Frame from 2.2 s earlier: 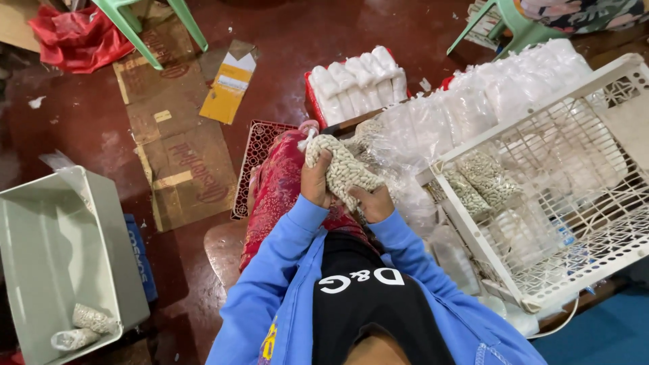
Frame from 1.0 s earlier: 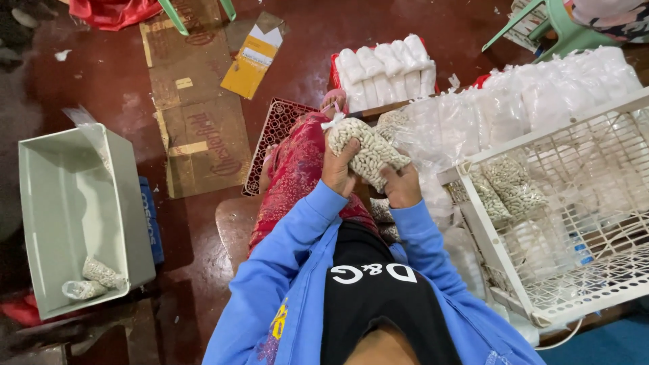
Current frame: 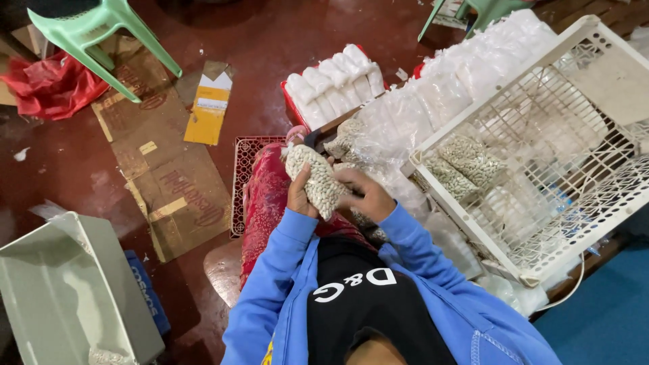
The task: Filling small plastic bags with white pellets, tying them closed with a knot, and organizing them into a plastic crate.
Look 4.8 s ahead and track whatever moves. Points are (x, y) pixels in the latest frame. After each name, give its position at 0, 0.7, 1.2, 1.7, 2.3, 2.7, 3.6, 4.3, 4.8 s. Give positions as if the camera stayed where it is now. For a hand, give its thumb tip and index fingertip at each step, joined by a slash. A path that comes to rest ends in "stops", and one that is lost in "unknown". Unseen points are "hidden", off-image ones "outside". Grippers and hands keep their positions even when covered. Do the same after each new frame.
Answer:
knotted plastic bag of white pellets: (314, 179) (334, 183) (332, 179) (337, 185) (324, 172) (328, 164) (345, 150) (427, 116) (458, 135)
left hand: (310, 164)/(320, 155) (344, 178)/(329, 157) (343, 179)/(329, 160) (337, 176)/(330, 161) (320, 169)/(313, 161) (315, 163)/(311, 161) (349, 152)/(328, 129) (430, 152)/(415, 106) (454, 128)/(451, 115)
right hand: (334, 197)/(334, 171) (325, 197)/(344, 166) (329, 196)/(340, 167) (359, 172)/(363, 164) (335, 192)/(343, 158) (346, 177)/(348, 155) (347, 190)/(360, 163) (421, 130)/(436, 94) (461, 138)/(467, 123)

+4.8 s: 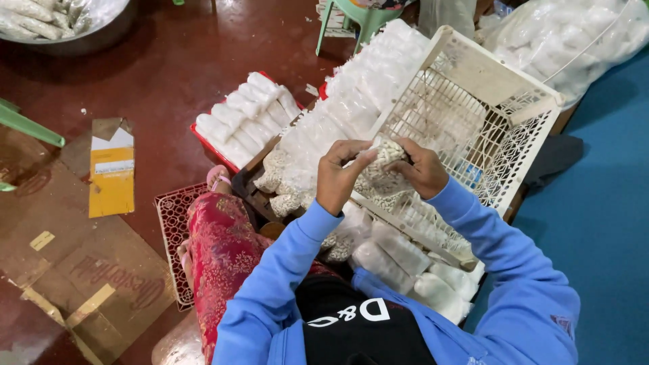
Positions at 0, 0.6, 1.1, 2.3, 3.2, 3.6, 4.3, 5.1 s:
knotted plastic bag of white pellets: (381, 162) (422, 136) (409, 139) stops
clear plastic bag of white pellets: hidden hidden hidden (312, 209) (320, 212) (322, 222) (394, 196) (411, 186)
left hand: (375, 155)/(369, 142) (301, 187)/(299, 179) (366, 215)/(363, 188) (283, 209)/(283, 205) (315, 200)/(310, 207) (314, 208)/(315, 208) (391, 182)/(389, 180) (407, 157)/(414, 156)
right hand: (384, 159)/(385, 143) (412, 130)/(414, 116) (404, 123)/(404, 111) (418, 181)/(428, 183) (395, 192)/(401, 192) (363, 215)/(365, 208) (422, 176)/(424, 181) (431, 171)/(435, 174)

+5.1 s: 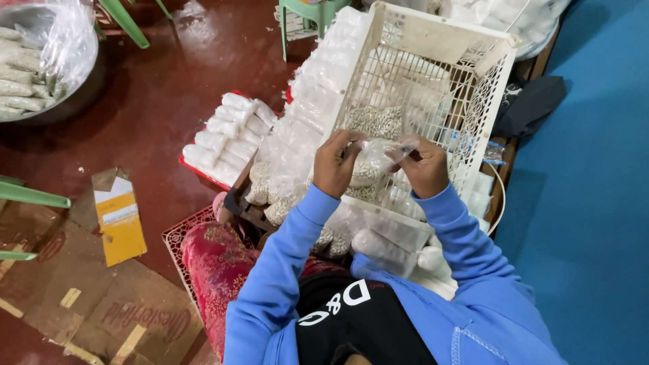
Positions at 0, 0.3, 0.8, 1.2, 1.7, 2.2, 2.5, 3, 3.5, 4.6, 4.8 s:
clear plastic bag of white pellets: (373, 165) (371, 158) (278, 183) (145, 288) (136, 329) (148, 344) (182, 316) (223, 285) (237, 255) (247, 242) (243, 248)
small dark metal snips: hidden (410, 134) (326, 117) (152, 227) (97, 316) (97, 308) (143, 291) (207, 267) hidden hidden hidden
left hand: (359, 140)/(365, 137) (369, 141)/(367, 134) (233, 174)/(242, 169) (88, 274)/(63, 274) (160, 322)/(120, 290) (153, 317)/(180, 308) (192, 293)/(203, 285) (240, 273)/(248, 273) (253, 245)/(259, 248) (244, 238)/(254, 241) (235, 236)/(252, 240)
right hand: (386, 147)/(391, 149) (378, 131)/(394, 136) (280, 133)/(300, 133) (135, 262)/(140, 250) (82, 349)/(82, 334) (78, 340)/(77, 325) (164, 331)/(158, 306) (181, 287)/(177, 280) (195, 254)/(192, 252) (256, 194)/(253, 196) (288, 181)/(257, 168)

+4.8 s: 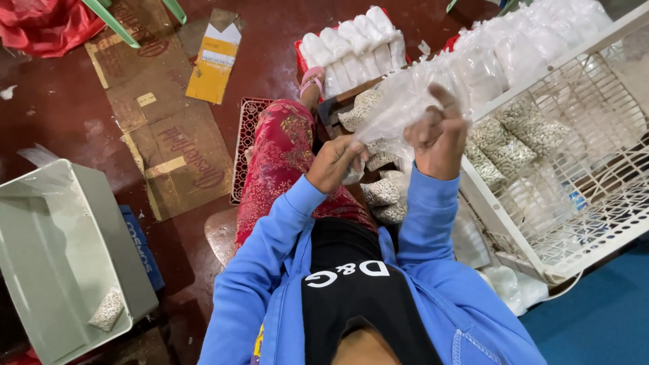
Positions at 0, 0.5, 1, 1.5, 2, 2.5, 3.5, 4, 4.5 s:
clear plastic bag of white pellets: (355, 160) (358, 167) (389, 172) (366, 163) (350, 158) (353, 180) (348, 189) (343, 198) (351, 195)
left hand: (362, 144)/(369, 160) (373, 164)/(368, 161) (403, 171)/(398, 168) (387, 126)/(371, 124) (354, 144)/(348, 144) (358, 149)/(359, 147) (352, 157)/(356, 153) (353, 159)/(351, 154) (360, 160)/(362, 156)
right hand: (460, 127)/(427, 96) (406, 154)/(399, 153) (418, 142)/(408, 140) (348, 161)/(354, 150) (371, 139)/(370, 135) (363, 148)/(374, 124) (355, 164)/(362, 163) (357, 156)/(353, 154) (367, 156)/(365, 157)

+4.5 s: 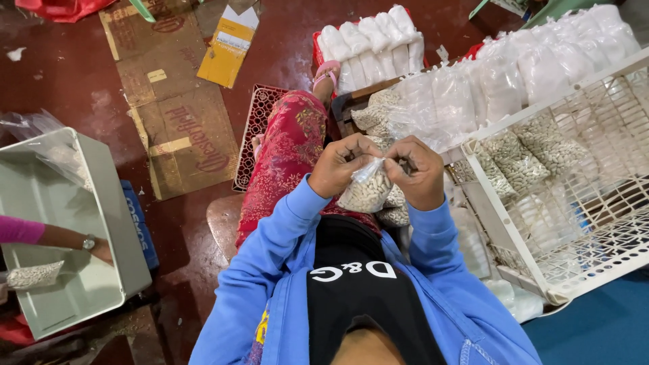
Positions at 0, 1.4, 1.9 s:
left hand: (379, 155)/(381, 151) (382, 162)/(390, 154) (372, 157)/(374, 165)
right hand: (387, 152)/(385, 152) (393, 145)/(389, 146) (390, 140)/(376, 134)

